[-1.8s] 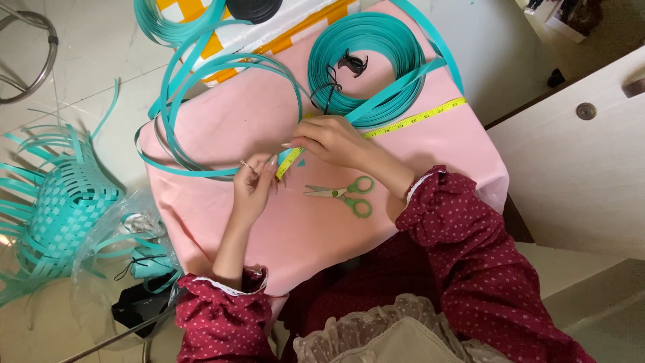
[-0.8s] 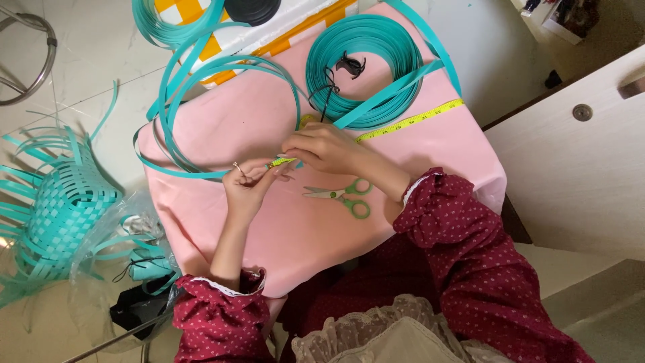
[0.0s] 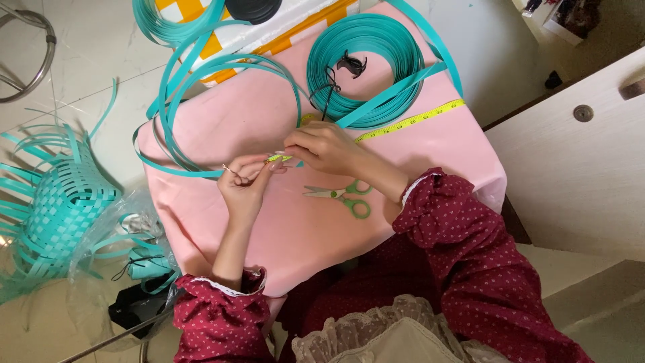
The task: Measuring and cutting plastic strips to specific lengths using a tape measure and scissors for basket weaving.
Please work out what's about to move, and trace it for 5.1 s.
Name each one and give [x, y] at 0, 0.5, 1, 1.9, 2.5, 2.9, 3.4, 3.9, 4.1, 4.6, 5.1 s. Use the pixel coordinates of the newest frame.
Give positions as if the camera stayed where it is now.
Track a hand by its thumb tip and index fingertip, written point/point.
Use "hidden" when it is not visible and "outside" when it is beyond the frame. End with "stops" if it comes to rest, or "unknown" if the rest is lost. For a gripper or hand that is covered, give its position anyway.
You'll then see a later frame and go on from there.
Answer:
yellow tape measure: [388, 129] [387, 129] [388, 129] [396, 126] [389, 129] [388, 129] [388, 129] [387, 130] [389, 129] [393, 128] [293, 133]
left hand: [277, 162]/[267, 154] [276, 164]/[263, 154] [274, 163]/[265, 153] [260, 158]/[253, 149] [274, 161]/[267, 152] [272, 164]/[259, 149] [263, 158]/[257, 155] [261, 154]/[255, 151] [255, 153]/[250, 150] [248, 152]/[241, 151] [241, 154]/[240, 153]
right hand: [286, 149]/[287, 149] [284, 150]/[282, 151] [286, 149]/[283, 150] [298, 131]/[303, 134] [281, 157]/[277, 146] [285, 154]/[282, 146] [284, 156]/[280, 147] [284, 145]/[287, 139] [285, 138]/[303, 134] [290, 138]/[293, 128] [308, 116]/[325, 115]

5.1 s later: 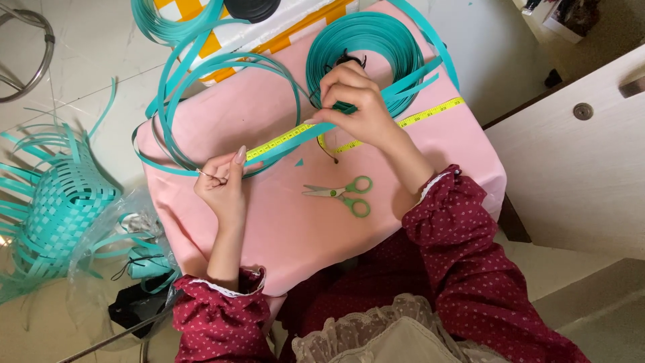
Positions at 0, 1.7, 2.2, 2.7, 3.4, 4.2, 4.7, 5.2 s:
yellow tape measure: [292, 133] [376, 47] [388, 106] [324, 132] [261, 140] [316, 140] [265, 160] [266, 154]
single teal plastic strip: [393, 89] [380, 65] [353, 87] [348, 98] [372, 115] [341, 142] [382, 137] [383, 137]
left hand: [241, 154]/[239, 153] [211, 147]/[208, 147] [208, 147]/[205, 147] [214, 149]/[211, 150] [219, 147]/[213, 147] [229, 153]/[222, 152] [235, 152]/[231, 151] [238, 153]/[227, 148]

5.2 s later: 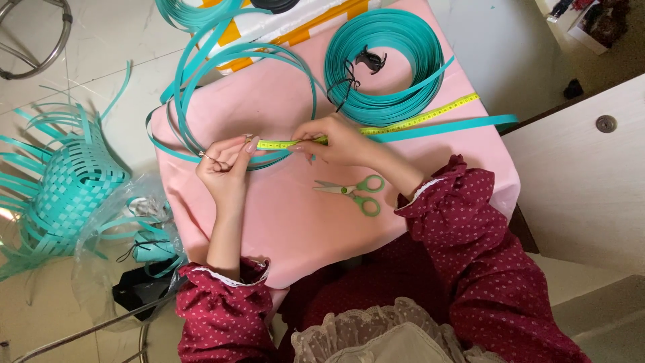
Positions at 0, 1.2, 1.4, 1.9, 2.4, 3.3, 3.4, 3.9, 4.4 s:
yellow tape measure: [282, 145] [367, 137] [367, 134] stops
left hand: [254, 142]/[244, 137] [269, 148]/[263, 139] [259, 145]/[253, 138] [253, 142]/[244, 136] [252, 143]/[244, 140] [257, 145]/[244, 139] stops

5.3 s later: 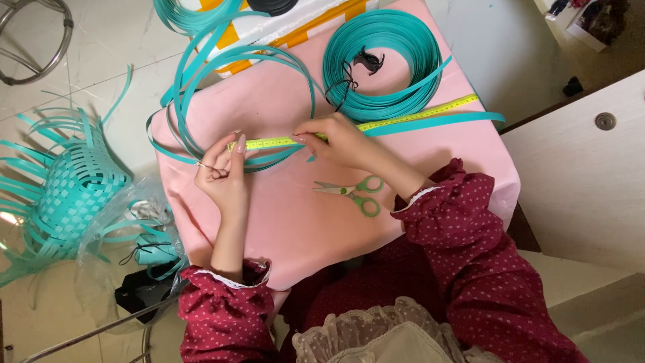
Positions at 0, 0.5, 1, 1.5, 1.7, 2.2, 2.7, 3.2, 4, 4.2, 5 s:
yellow tape measure: [282, 141] [282, 137] [282, 138] [281, 138] [281, 139] [283, 155] [368, 134] [286, 151] [286, 152] [284, 161] [285, 158]
single teal plastic strip: [398, 127] [395, 124] [395, 123] [394, 122] [394, 122] [390, 128] [388, 135] [392, 126] [392, 125] [387, 129] [389, 124]
left hand: [241, 143]/[232, 132] [231, 141]/[222, 132] [231, 141]/[222, 130] [231, 141]/[221, 130] [232, 141]/[222, 130] [264, 151]/[258, 134] [276, 163]/[277, 163] [251, 156]/[252, 156] [251, 157]/[253, 157] [254, 157]/[258, 154] [264, 163]/[244, 185]
right hand: [300, 136]/[293, 143] [304, 133]/[300, 141] [303, 133]/[298, 141] [302, 135]/[298, 141] [303, 134]/[298, 141] [298, 147]/[295, 157] [293, 158]/[290, 166] [305, 147]/[301, 153] [306, 146]/[304, 155] [302, 153]/[298, 163] [303, 149]/[301, 157]

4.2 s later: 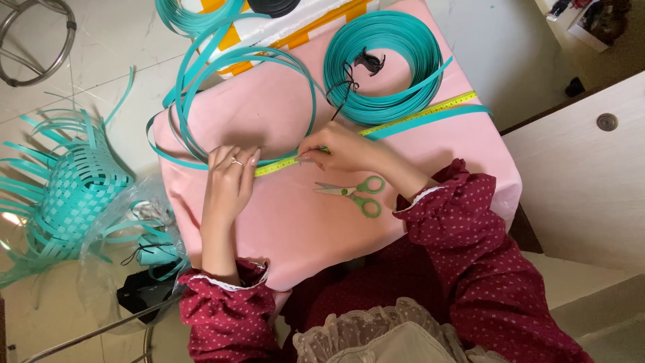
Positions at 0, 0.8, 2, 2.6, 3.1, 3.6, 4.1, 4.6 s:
yellow tape measure: [285, 162] [287, 160] [287, 162] [287, 166] [369, 141] [292, 187] [294, 177] [298, 160]
single teal plastic strip: [388, 131] [390, 126] [390, 127] [391, 128] [382, 143] [388, 141] [393, 132] [323, 152]
left hand: [256, 159]/[260, 156] [266, 165]/[245, 187] [262, 167]/[259, 174] [260, 168]/[259, 176] [291, 189]/[287, 195] [280, 189]/[283, 193] [260, 189]/[265, 195] [252, 187]/[260, 189]
right hand: [303, 155]/[299, 164] [304, 151]/[302, 158] [310, 155]/[306, 164] [309, 158]/[305, 166] [303, 186]/[295, 197] [304, 179]/[302, 187] [314, 162]/[321, 172] [324, 141]/[322, 140]

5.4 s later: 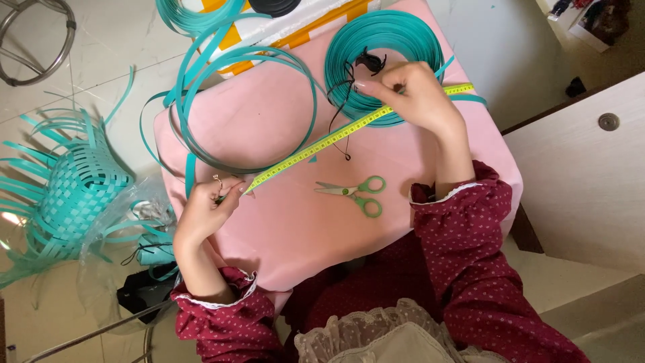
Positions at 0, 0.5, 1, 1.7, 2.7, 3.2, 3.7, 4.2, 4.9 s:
yellow tape measure: [326, 142] [350, 146] [282, 186] [283, 187] [288, 192] [286, 193] [286, 193] [286, 193] [290, 196]
single teal plastic strip: [338, 139] [355, 138] [368, 138] [374, 137] [381, 145] [379, 146] [378, 147] [378, 148] [371, 154]
left hand: [241, 186]/[253, 189] [259, 188]/[265, 190] [264, 190]/[269, 190] [258, 195]/[264, 205] [268, 203]/[278, 210] [268, 204]/[275, 210] [268, 205]/[275, 209] [269, 205]/[275, 210] [282, 202]/[290, 206]
right hand: [360, 87]/[403, 100] [283, 176]/[276, 163] [291, 176]/[293, 182] [296, 174]/[310, 185] [299, 183]/[310, 189] [300, 184]/[303, 192] [302, 184]/[299, 192] [303, 184]/[301, 193] [293, 195]/[296, 202]

